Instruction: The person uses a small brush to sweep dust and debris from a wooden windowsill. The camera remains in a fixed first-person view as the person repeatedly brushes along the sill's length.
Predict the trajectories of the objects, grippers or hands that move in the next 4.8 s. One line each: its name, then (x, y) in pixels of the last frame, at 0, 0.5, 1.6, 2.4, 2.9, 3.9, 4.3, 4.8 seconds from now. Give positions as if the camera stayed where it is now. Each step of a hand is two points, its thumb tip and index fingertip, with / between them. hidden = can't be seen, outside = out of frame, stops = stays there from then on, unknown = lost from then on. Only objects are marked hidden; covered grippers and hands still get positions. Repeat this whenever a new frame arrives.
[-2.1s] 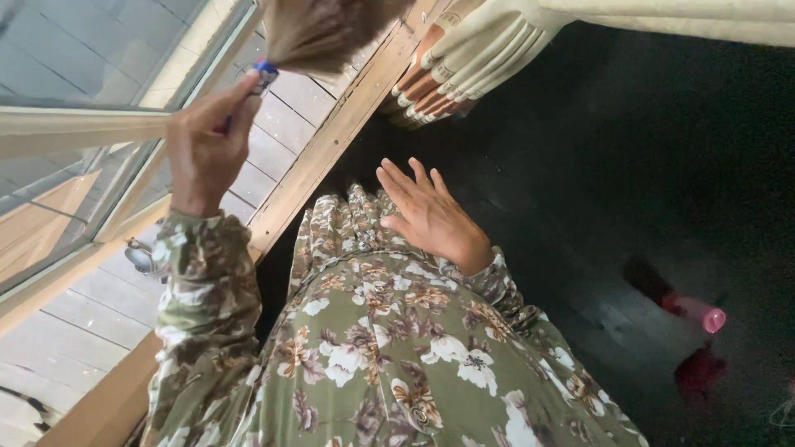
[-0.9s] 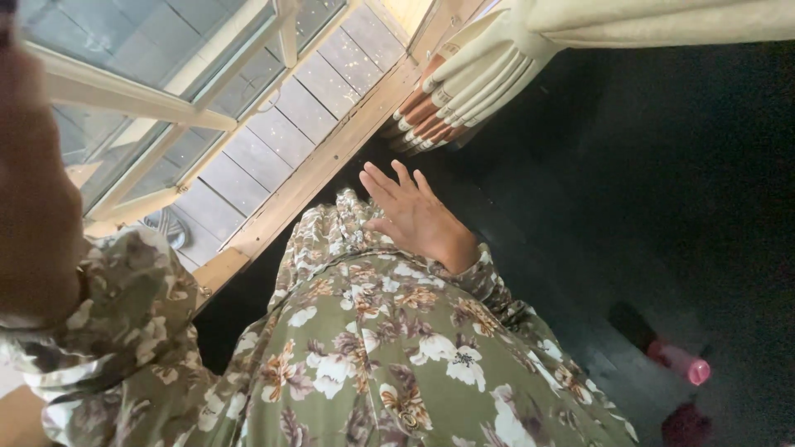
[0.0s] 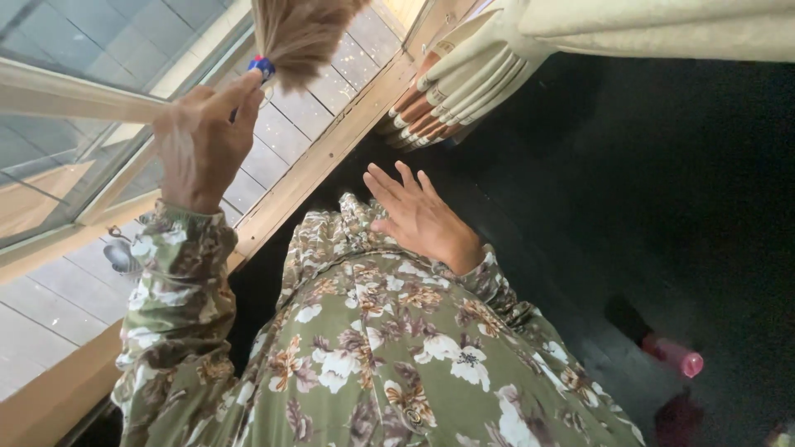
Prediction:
brown feather duster with blue handle: (288, 37) (307, 32) (253, 48) (248, 74) (204, 45) (26, 56) (110, 17) (18, 46)
left hand: (260, 93)/(254, 79) (283, 79)/(280, 63) (246, 86)/(243, 78) (205, 114)/(196, 108) (159, 65)/(159, 84) (47, 62)/(33, 49) (112, 1)/outside (95, 81)/(60, 54)
right hand: (375, 227)/(366, 175) (390, 224)/(393, 169) (384, 226)/(378, 173) (386, 223)/(381, 171) (390, 223)/(385, 174) stops

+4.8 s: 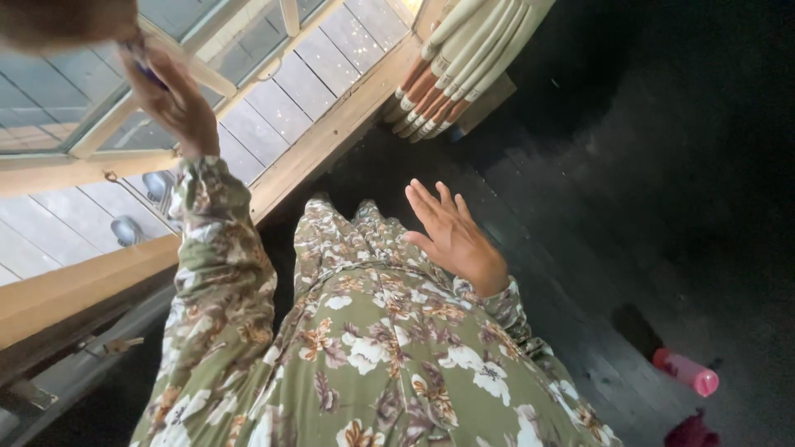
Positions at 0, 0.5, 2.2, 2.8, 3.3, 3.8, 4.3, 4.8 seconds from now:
brown feather duster with blue handle: (87, 19) (247, 75) hidden hidden outside (297, 9) (453, 27) outside
left hand: (151, 60)/(122, 31) (258, 139)/(250, 146) unknown
right hand: (408, 235)/(409, 188) (403, 236)/(404, 189) (399, 240)/(407, 188) (391, 232)/(403, 182) (389, 226)/(397, 174) (398, 235)/(399, 187) (417, 230)/(422, 178) (427, 232)/(432, 179)

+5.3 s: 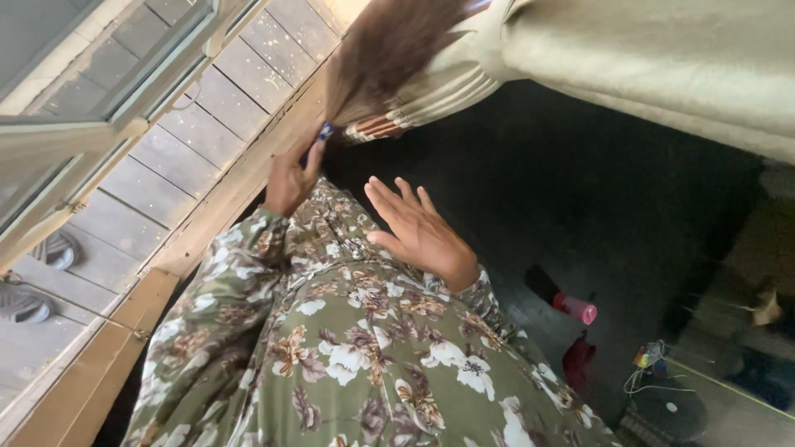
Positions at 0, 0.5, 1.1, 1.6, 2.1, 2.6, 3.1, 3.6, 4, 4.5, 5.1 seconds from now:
brown feather duster with blue handle: (370, 72) (357, 89) (302, 110) (308, 97) (281, 98) (307, 112) (306, 89) (314, 86) (280, 92) (292, 136) (271, 113)
left hand: (322, 144)/(323, 119) (320, 143)/(317, 123) (295, 157)/(290, 145) (303, 141)/(296, 130) (283, 142)/(277, 131) (288, 149)/(284, 136) (299, 135)/(294, 124) (305, 127)/(300, 119) (289, 131)/(287, 123) (264, 174)/(258, 165) (221, 171)/(212, 158)
right hand: (369, 237)/(366, 184) (359, 244)/(355, 193) (377, 223)/(372, 173) (377, 227)/(373, 179) (374, 228)/(368, 179) (371, 230)/(365, 183) (370, 233)/(365, 186) (368, 234)/(362, 187) stops

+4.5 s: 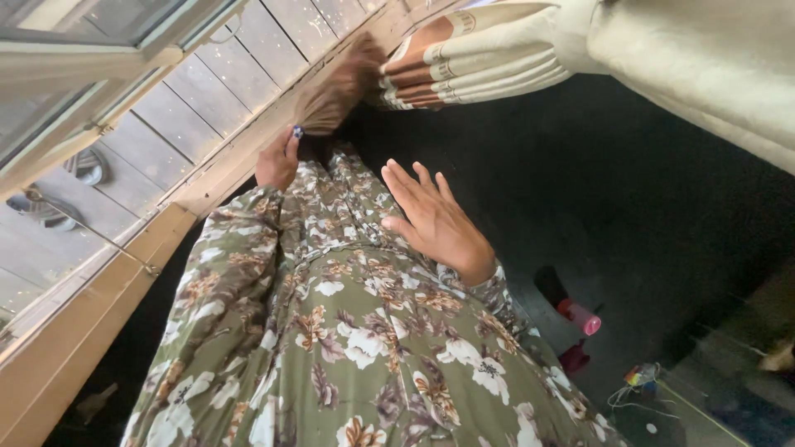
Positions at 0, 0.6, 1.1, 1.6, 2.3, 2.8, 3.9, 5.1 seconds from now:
brown feather duster with blue handle: (332, 99) (314, 73) (255, 50) (313, 5) (261, 56) (221, 125) (206, 198) (209, 202)
left hand: (297, 134)/(293, 124) (253, 127)/(247, 112) (221, 114)/(219, 95) (280, 50)/(280, 32) (250, 101)/(253, 91) (227, 181)/(226, 170) (261, 229)/(247, 223) (269, 227)/(251, 221)
right hand: (385, 223)/(385, 171) (384, 222)/(385, 171) (383, 226)/(385, 175) (387, 224)/(391, 173) (392, 223)/(390, 173) (340, 240)/(327, 190) (381, 231)/(349, 193) (383, 219)/(351, 182)

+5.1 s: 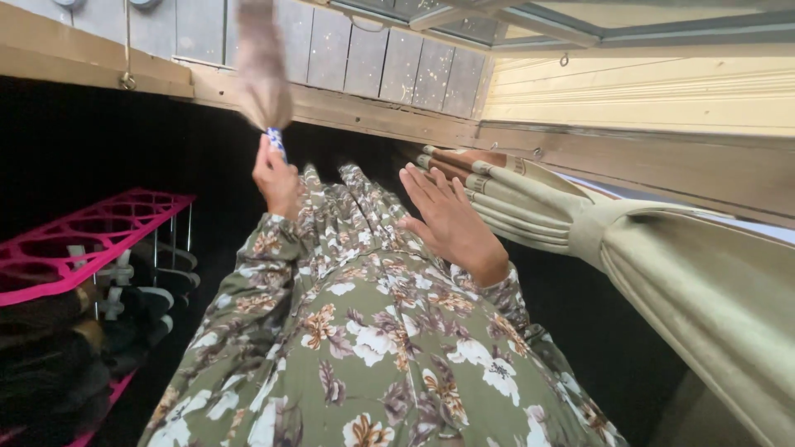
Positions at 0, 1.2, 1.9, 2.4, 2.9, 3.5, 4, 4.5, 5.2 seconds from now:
brown feather duster with blue handle: (263, 87) (274, 73) (284, 138) (306, 174) (238, 143) (269, 150) (280, 127) (360, 153) (383, 161)
left hand: (283, 151)/(273, 134) (265, 122)/(265, 114) (266, 189)/(262, 176) (263, 219)/(260, 204) (236, 202)/(232, 185) (235, 194)/(235, 179) (237, 174)/(239, 159) (318, 167)/(315, 151) (324, 157)/(328, 147)
right hand: (398, 223)/(400, 177) (392, 225)/(394, 179) (407, 231)/(413, 186) (393, 236)/(392, 188) (372, 215)/(368, 162) (345, 195)/(344, 141) (356, 194)/(360, 141) (381, 204)/(397, 160) (366, 214)/(394, 175)

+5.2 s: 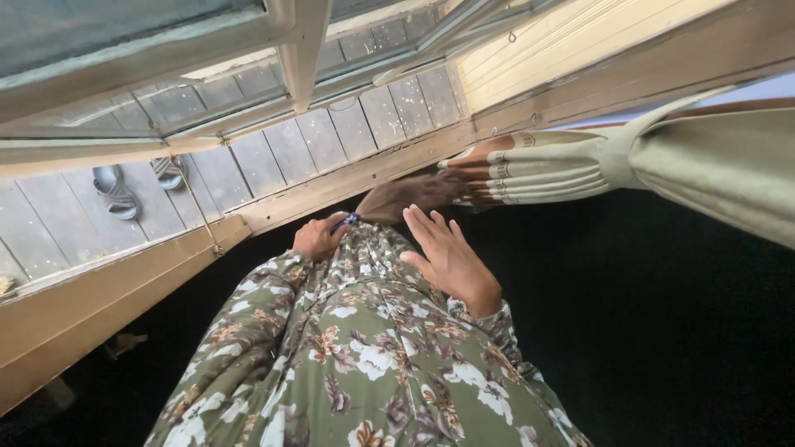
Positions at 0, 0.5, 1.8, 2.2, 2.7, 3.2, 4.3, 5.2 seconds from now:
brown feather duster with blue handle: (395, 201) (386, 155) (385, 140) (357, 154) (357, 134) (360, 172) (311, 186) (379, 101)
left hand: (349, 225)/(348, 215) (355, 171)/(351, 162) (355, 160)/(350, 158) (325, 186)/(321, 178) (339, 180)/(335, 171) (323, 203)/(319, 196) (286, 228)/(283, 225) (341, 110)/(337, 118)
right hand: (403, 256)/(407, 213) (418, 234)/(428, 193) (420, 235)/(429, 196) (426, 234)/(436, 194) (429, 230)/(442, 192) (424, 234)/(436, 195) (411, 242)/(412, 200) (438, 239)/(449, 201)

